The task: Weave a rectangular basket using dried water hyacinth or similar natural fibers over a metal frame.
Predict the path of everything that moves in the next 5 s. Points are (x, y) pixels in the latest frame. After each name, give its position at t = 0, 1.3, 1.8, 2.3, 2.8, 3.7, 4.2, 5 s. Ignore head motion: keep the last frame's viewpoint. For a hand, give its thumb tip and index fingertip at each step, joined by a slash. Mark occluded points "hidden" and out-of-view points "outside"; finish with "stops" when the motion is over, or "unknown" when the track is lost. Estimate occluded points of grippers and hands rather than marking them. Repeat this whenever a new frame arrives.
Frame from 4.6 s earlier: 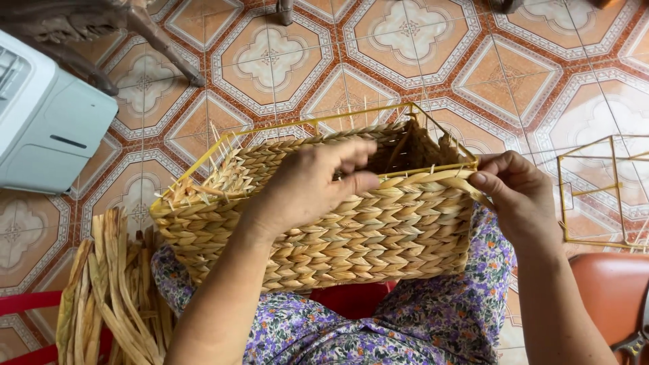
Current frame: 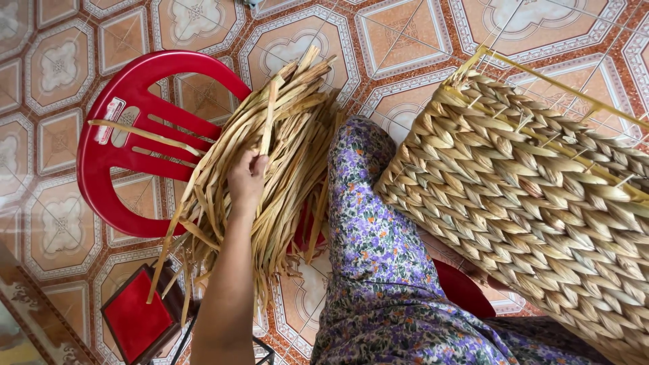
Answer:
woven rectangular basket on yellow metal frame: hidden (546, 206) (583, 219) (583, 219) (642, 245) (646, 240) (638, 235) outside
thin dried water hyacinth strand: hidden (183, 195) (200, 194) outside outside outside outside outside
long wide dried water hyacinth strand: (266, 147) (212, 129) (263, 110) (383, 127) stops
left hand: (264, 159)/(261, 157) (207, 95)/(206, 98) (256, 84)/(262, 85) (606, 346)/(593, 342) outside outside outside outside

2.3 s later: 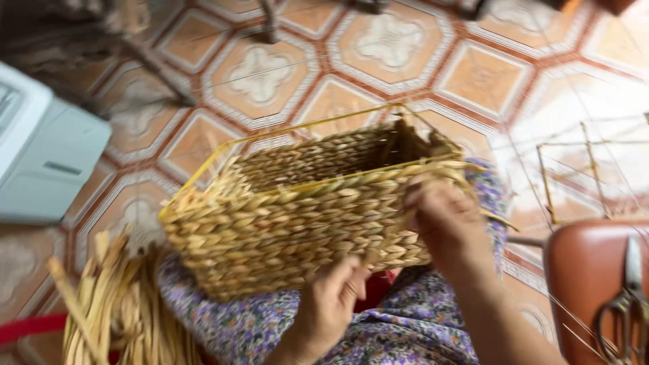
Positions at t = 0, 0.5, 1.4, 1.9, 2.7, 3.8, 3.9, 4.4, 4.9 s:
woven rectangular basket on yellow metal frame: (314, 208) (331, 204) (326, 202) (324, 201) (326, 200) (327, 202) (327, 201) (327, 200) (320, 202)
thin dried water hyacinth strand: (406, 228) (529, 187) (459, 186) (478, 195) (489, 197) (477, 192) (476, 191) (469, 191) (466, 194)
left hand: (365, 274)/(366, 276) (430, 189)/(431, 172) (435, 192)/(434, 188) (439, 199)/(445, 176) (436, 202)/(450, 184) (432, 213)/(447, 194) (434, 212)/(447, 193) (433, 212)/(445, 194) (438, 208)/(447, 192)

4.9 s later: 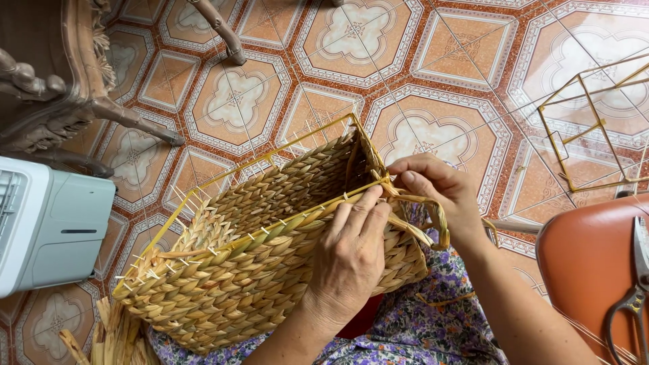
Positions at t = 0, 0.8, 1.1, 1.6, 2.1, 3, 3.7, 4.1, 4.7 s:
woven rectangular basket on yellow metal frame: (272, 235) (274, 236) (275, 237) (277, 239) (277, 240) (270, 246) (258, 253) (263, 251) (255, 257)
thin dried water hyacinth strand: (411, 199) (407, 202) (408, 202) (409, 164) (424, 158) (389, 178) (377, 177) (343, 187) (286, 215)
left hand: (379, 222)/(383, 205) (379, 223)/(384, 212) (379, 226)/(384, 215) (397, 228)/(389, 211) (372, 210)/(370, 174) (325, 210)/(325, 201) (268, 211)/(268, 182) (276, 221)/(273, 217) (202, 227)/(201, 200)
right hand: (411, 177)/(397, 171) (395, 176)/(384, 175) (396, 179)/(389, 182) (437, 132)/(437, 137) (481, 110)/(477, 112) (363, 242)/(347, 210) (347, 236)/(349, 194) (306, 258)/(283, 229) (297, 269)/(268, 238)

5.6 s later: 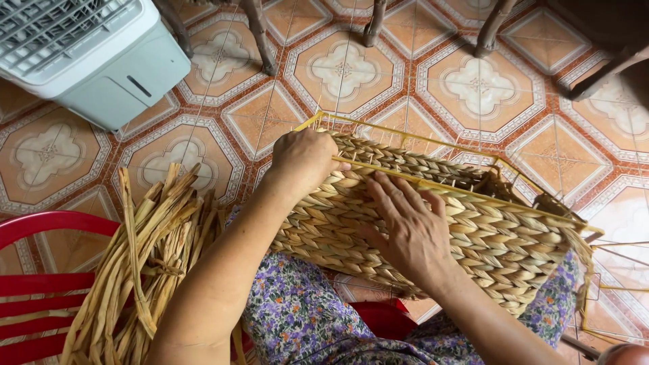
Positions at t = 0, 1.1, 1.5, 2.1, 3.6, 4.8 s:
woven rectangular basket on yellow metal frame: (421, 218) (425, 222) (422, 223) (443, 225) (452, 295) (417, 311)
left hand: (350, 170)/(328, 170) (304, 162)/(308, 148) (390, 176)/(397, 150) (581, 228)/(593, 212) (332, 304)/(334, 289) (316, 313)/(316, 310)
right hand: (362, 229)/(374, 176) (327, 213)/(328, 162) (614, 261)/(615, 249) (597, 234)/(591, 227) outside (392, 312)/(383, 281)

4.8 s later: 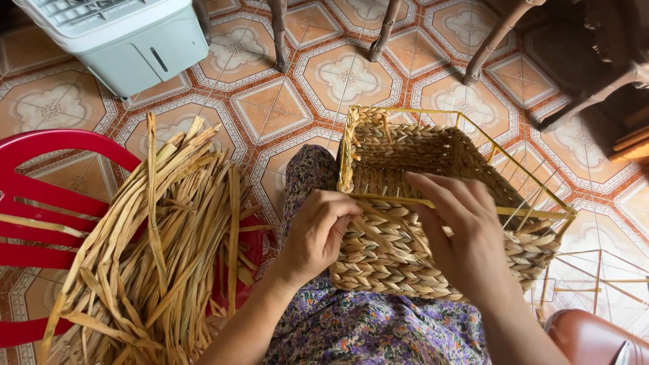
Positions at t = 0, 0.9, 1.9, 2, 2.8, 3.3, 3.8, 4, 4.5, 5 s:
woven rectangular basket on yellow metal frame: (441, 205) (440, 195) (452, 192) (451, 193) (455, 198) (458, 200) (458, 208) (451, 206) stops
left hand: (353, 214)/(354, 208) (349, 219)/(357, 216) (352, 221)/(360, 220) (352, 220)/(360, 221) (359, 227)/(364, 230) (352, 228)/(357, 232) (356, 216)/(361, 210) (358, 218)/(360, 213) (358, 212)/(359, 208) (366, 217)/(364, 211)
right hand: (423, 202)/(419, 175) (374, 176)/(374, 194) (383, 187)/(394, 215) (383, 185)/(398, 212) (407, 192)/(404, 212) (409, 197)/(409, 203) (360, 249)/(371, 231) (388, 254)/(387, 260) (412, 244)/(402, 220) (390, 278)/(387, 244)

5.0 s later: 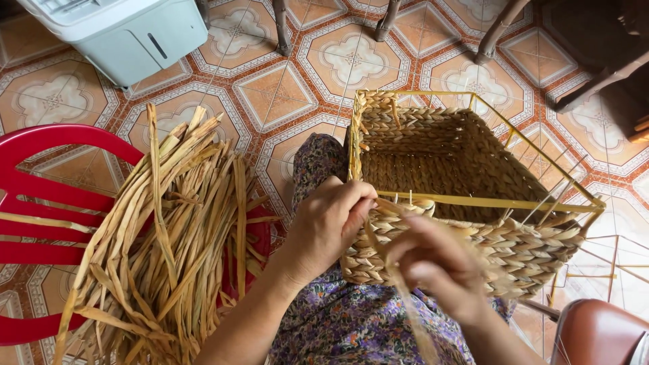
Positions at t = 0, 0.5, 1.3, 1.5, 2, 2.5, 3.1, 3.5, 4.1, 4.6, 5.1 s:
woven rectangular basket on yellow metal frame: (458, 193) (459, 193) (455, 191) (460, 191) (465, 191) (469, 190) (474, 191) (469, 191) (472, 193) (466, 195) (461, 185)
left hand: (371, 205)/(368, 199) (371, 204)/(369, 199) (370, 207)/(372, 196) (382, 206)/(380, 199) (393, 203)/(396, 195) (390, 202)/(393, 196) (399, 199)/(398, 192) (403, 198)/(401, 192) (392, 192)/(399, 189) (409, 223)/(408, 206) (406, 236)/(395, 232)
right hand: (397, 269)/(393, 233) (437, 211)/(454, 201) (406, 259)/(394, 258) (431, 219)/(418, 207) (427, 227)/(434, 199) (422, 239)/(439, 230) (424, 233)/(420, 217) (410, 223)/(412, 211) (442, 221)/(464, 225) (475, 248)/(471, 232) (443, 228)/(440, 220)

